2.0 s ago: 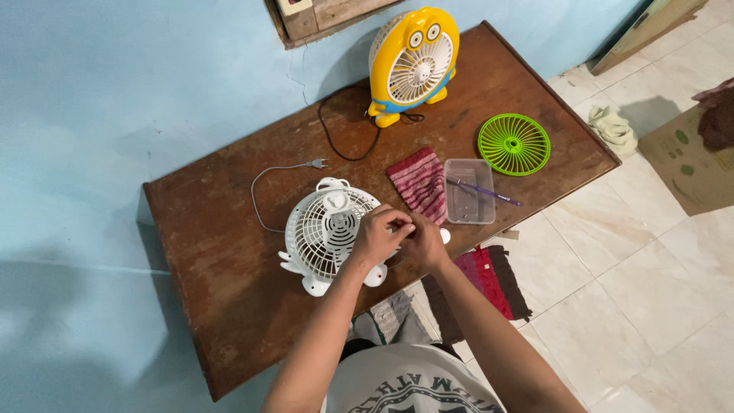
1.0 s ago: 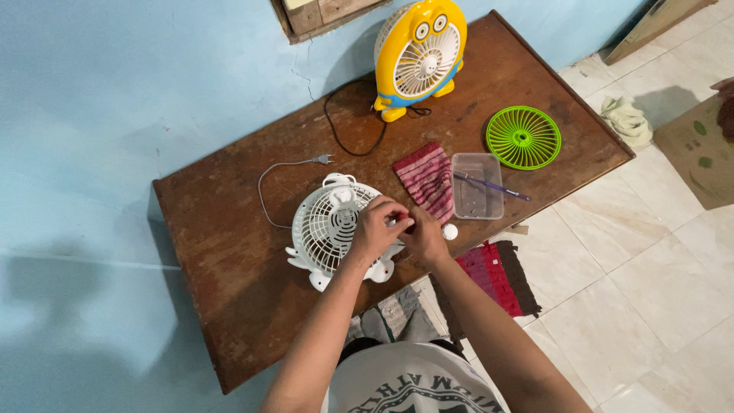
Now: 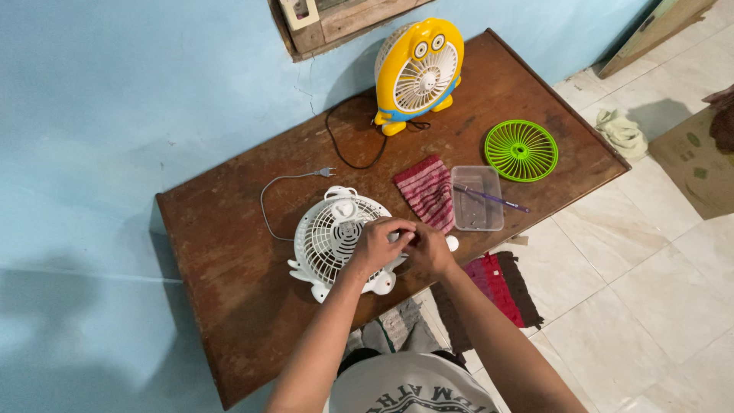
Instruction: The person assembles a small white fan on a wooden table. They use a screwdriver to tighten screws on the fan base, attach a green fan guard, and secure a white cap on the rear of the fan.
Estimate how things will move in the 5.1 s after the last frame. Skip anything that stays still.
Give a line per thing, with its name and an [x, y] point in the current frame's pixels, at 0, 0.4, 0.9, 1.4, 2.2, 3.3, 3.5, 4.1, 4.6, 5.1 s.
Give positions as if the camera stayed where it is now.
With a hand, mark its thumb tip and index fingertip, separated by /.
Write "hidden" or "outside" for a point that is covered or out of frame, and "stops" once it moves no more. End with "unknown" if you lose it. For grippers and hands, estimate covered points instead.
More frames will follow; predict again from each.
left hand: [413, 234]/[412, 227] [412, 237]/[409, 230] [413, 234]/[410, 227] [412, 232]/[411, 223] [413, 236]/[412, 231] [380, 241]/[377, 241] [380, 241]/[378, 240] [382, 237]/[383, 233] [375, 239]/[372, 242] [380, 238]/[375, 239]
right hand: [402, 245]/[404, 229] [404, 249]/[406, 236] [404, 252]/[406, 234] [400, 245]/[406, 229] [405, 247]/[407, 228] [398, 240]/[405, 237] [398, 240]/[408, 238] [403, 237]/[408, 237] [407, 241]/[411, 236] [406, 245]/[411, 244]

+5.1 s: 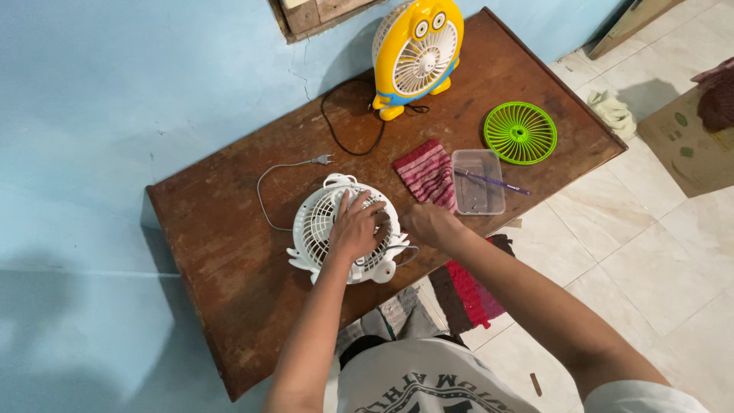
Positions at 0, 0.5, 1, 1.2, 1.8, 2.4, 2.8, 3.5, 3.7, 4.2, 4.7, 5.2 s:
red and black screwdriver: hidden hidden [419, 226] [412, 227] [411, 224] [408, 226] [409, 228] [409, 229] [412, 228] [432, 234] [432, 229] [465, 221]
left hand: [386, 225]/[380, 226] [384, 220]/[386, 212] [422, 226]/[417, 218] [413, 229]/[411, 219] [406, 229]/[404, 212] [412, 230]/[409, 219] [411, 229]/[411, 220] [411, 226]/[411, 220] [411, 227]/[412, 220] [402, 197]/[409, 195] [434, 203]/[440, 199] [462, 200]/[467, 197]
right hand: [411, 232]/[417, 230] [412, 229]/[418, 230] [412, 238]/[412, 223] [411, 238]/[408, 222] [403, 231]/[415, 218] [404, 237]/[409, 224] [403, 241]/[404, 228] [399, 236]/[410, 229] [403, 241]/[409, 227] [428, 238]/[429, 213] [489, 217]/[486, 203] [475, 201]/[469, 201]

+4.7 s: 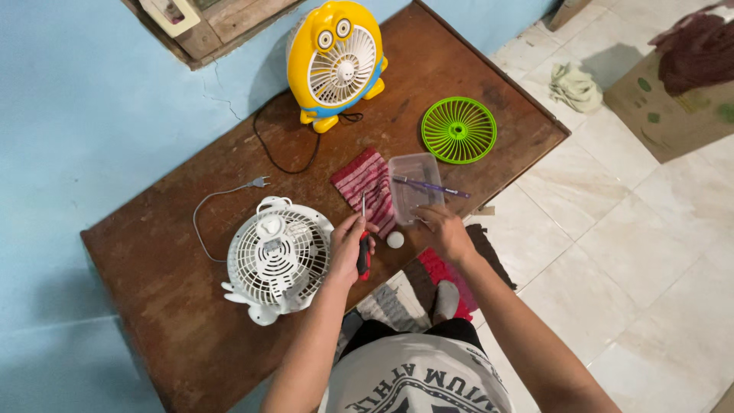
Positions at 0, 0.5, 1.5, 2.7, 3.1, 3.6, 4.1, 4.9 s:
red and black screwdriver: [364, 245] [394, 234] [413, 223] [387, 254] [344, 281] [310, 310] [362, 268] [327, 279]
small metal screw: hidden hidden [424, 196] [392, 234] [353, 262] hidden hidden hidden
left hand: [361, 219]/[370, 213] [388, 214]/[395, 208] [421, 215]/[421, 204] [391, 261]/[386, 246] [343, 292]/[342, 276] [290, 303]/[295, 299] [294, 312]/[298, 303] [313, 293]/[313, 279]
right hand: [421, 226]/[416, 212] [419, 204]/[413, 204] [431, 185]/[424, 186] [405, 228]/[395, 227] [364, 260]/[354, 255] [328, 317]/[319, 300] [376, 266]/[375, 254] [327, 288]/[330, 270]

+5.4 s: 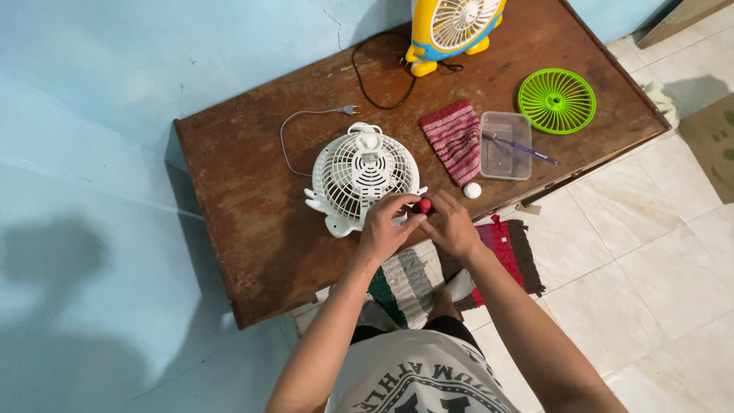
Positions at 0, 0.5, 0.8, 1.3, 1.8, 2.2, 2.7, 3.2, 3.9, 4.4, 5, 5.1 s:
red and black screwdriver: [420, 208] [420, 210] [416, 214] [413, 213] [410, 214] [407, 216] [407, 217] [414, 212] [408, 211] [411, 220] stops
left hand: [423, 215]/[418, 197] [403, 227]/[404, 214] [413, 227]/[410, 208] [411, 219]/[407, 209] [411, 221]/[408, 208] [412, 222]/[407, 207] [405, 222]/[407, 210] [409, 224]/[403, 208] [410, 222]/[405, 202] [411, 227]/[420, 209] [411, 222]/[414, 211] [408, 221]/[412, 210]
right hand: [420, 221]/[425, 199] [418, 226]/[418, 204] [409, 228]/[410, 200] [406, 221]/[423, 207] [402, 215]/[424, 208] [410, 223]/[409, 209] [411, 228]/[403, 206] [404, 213]/[422, 206] [411, 221]/[408, 205] [429, 233]/[424, 228] [406, 228]/[407, 218] [406, 229]/[406, 221]

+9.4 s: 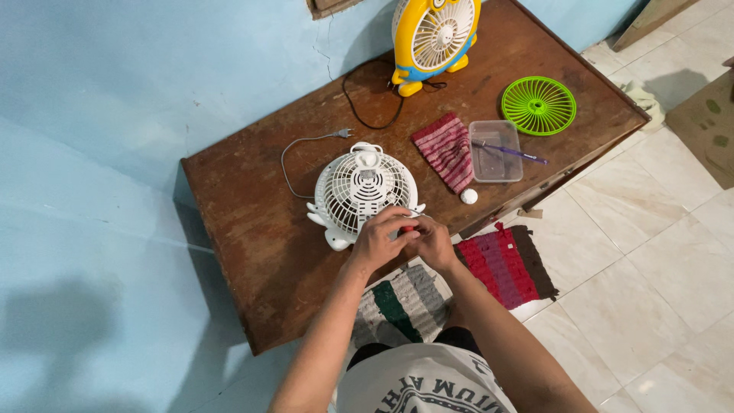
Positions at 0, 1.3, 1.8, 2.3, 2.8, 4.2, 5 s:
red and black screwdriver: [407, 231] [408, 228] [407, 232] [407, 227] [411, 225] [477, 181] [475, 176]
left hand: [416, 234]/[414, 221] [414, 228]/[413, 219] [412, 230]/[413, 224] [412, 226]/[412, 219] [406, 224]/[411, 215] [478, 168]/[482, 170] [480, 157]/[485, 158]
right hand: [406, 239]/[407, 227] [407, 238]/[406, 225] [408, 239]/[405, 224] [406, 238]/[406, 223] [403, 236]/[409, 225] [511, 168]/[508, 163] [502, 190]/[495, 186]

